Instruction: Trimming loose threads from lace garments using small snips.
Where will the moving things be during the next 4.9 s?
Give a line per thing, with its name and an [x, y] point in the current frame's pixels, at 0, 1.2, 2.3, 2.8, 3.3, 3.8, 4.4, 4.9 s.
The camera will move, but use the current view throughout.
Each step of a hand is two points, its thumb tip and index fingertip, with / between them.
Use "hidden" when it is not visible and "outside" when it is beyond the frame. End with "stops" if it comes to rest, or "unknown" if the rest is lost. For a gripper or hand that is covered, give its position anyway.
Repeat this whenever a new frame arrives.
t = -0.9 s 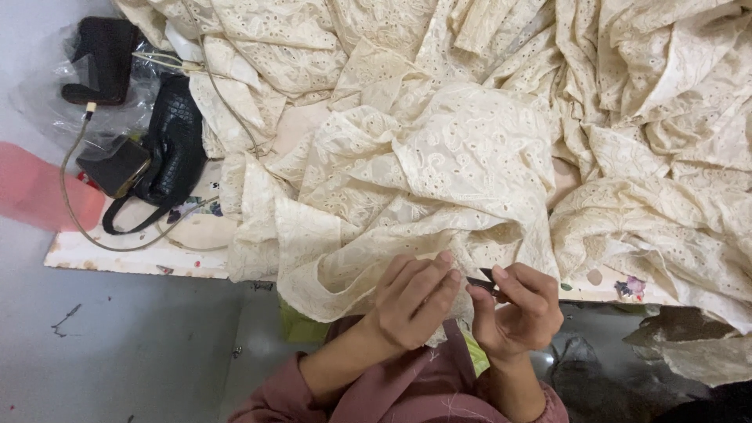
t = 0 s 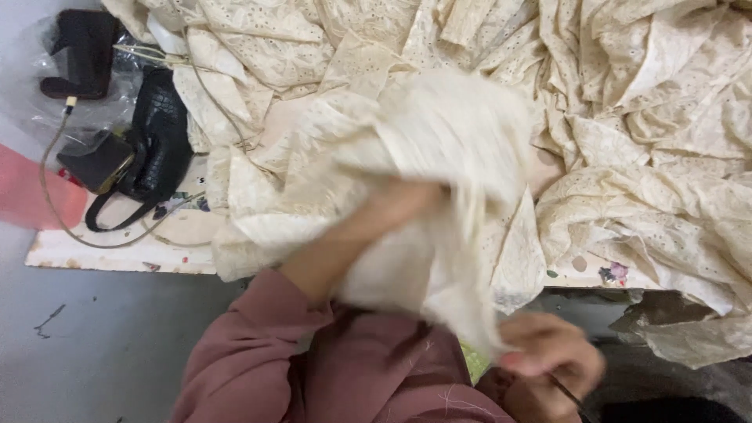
cream lace garment: [405, 194] [357, 169] [355, 168] [357, 169] [372, 170] [353, 150] [369, 173] [396, 191]
small black thread snips: [564, 390] [620, 279] [554, 265] [536, 271] [678, 235] [684, 258] [483, 252] outside
left hand: [450, 175]/[452, 158] [487, 257]/[490, 246] [467, 256]/[466, 250] [475, 263]/[470, 252] [395, 208]/[393, 202] [406, 177]/[394, 155] [448, 202]/[420, 223] [435, 226]/[419, 247]
right hand: [520, 360]/[527, 361] [576, 252]/[564, 262] [538, 246]/[542, 245] [514, 267]/[529, 250] [651, 204]/[637, 221] [681, 219]/[668, 224] [473, 218]/[450, 223] [750, 236]/[745, 212]

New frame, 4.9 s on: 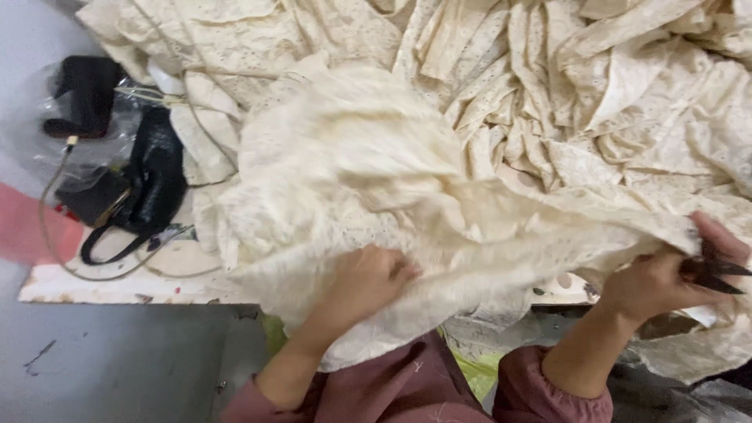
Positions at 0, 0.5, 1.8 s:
cream lace garment: [382, 211] [406, 230] [428, 184]
small black thread snips: [714, 274] hidden [641, 195]
left hand: [419, 244]/[405, 265] [465, 177]/[466, 191] [428, 116]/[417, 88]
right hand: [704, 244]/[698, 222] outside [636, 157]/[622, 150]

